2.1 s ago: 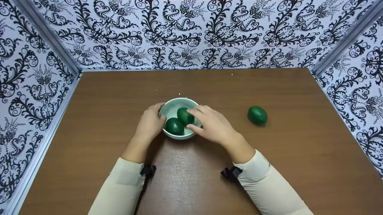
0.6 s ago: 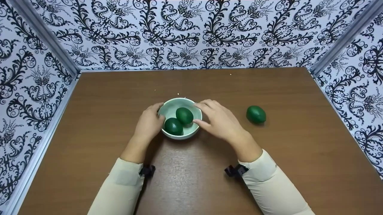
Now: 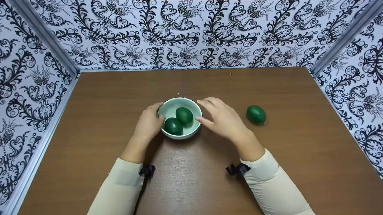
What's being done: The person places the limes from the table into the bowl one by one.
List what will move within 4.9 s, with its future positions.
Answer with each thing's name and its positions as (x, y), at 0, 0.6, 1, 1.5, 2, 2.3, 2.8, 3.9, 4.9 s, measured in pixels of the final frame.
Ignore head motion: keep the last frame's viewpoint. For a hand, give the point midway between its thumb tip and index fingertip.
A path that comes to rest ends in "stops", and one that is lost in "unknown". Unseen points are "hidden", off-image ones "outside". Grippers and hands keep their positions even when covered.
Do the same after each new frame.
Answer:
right hand: (198, 112) (200, 110) (202, 109) (203, 108) (205, 107) (207, 107) (210, 106) (217, 104) (223, 103)

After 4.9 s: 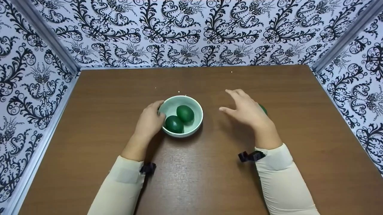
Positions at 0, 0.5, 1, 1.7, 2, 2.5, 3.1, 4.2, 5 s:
right hand: (224, 101) (227, 99) (231, 98) (235, 97) (236, 97) (239, 97) (241, 98) (245, 100) (249, 103)

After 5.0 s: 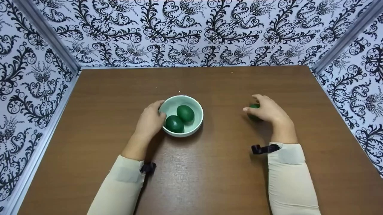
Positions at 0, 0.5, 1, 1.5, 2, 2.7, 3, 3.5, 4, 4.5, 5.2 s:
green lime: (256, 112) (256, 112) (256, 112) (257, 112) (257, 112) (256, 112) (256, 112) (256, 112) (255, 109) (252, 106) (250, 105)

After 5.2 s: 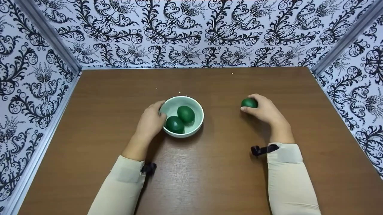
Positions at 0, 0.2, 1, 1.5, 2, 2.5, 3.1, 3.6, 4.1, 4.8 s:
green lime: (250, 106) (249, 106) (245, 105) (243, 105) (241, 105) (240, 105) (238, 104) (235, 104) (230, 104) (224, 104)

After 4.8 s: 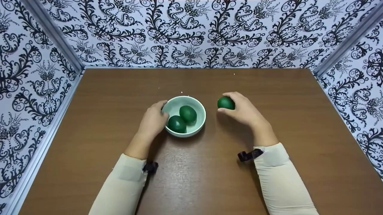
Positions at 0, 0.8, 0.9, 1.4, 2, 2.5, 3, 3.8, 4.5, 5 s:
green lime: (226, 105) (220, 105) (220, 105) (216, 105) (211, 107) (205, 108) (199, 113) (191, 119) stops
right hand: (222, 104) (216, 104) (215, 104) (211, 105) (206, 106) (200, 108) (194, 114) (186, 121) stops

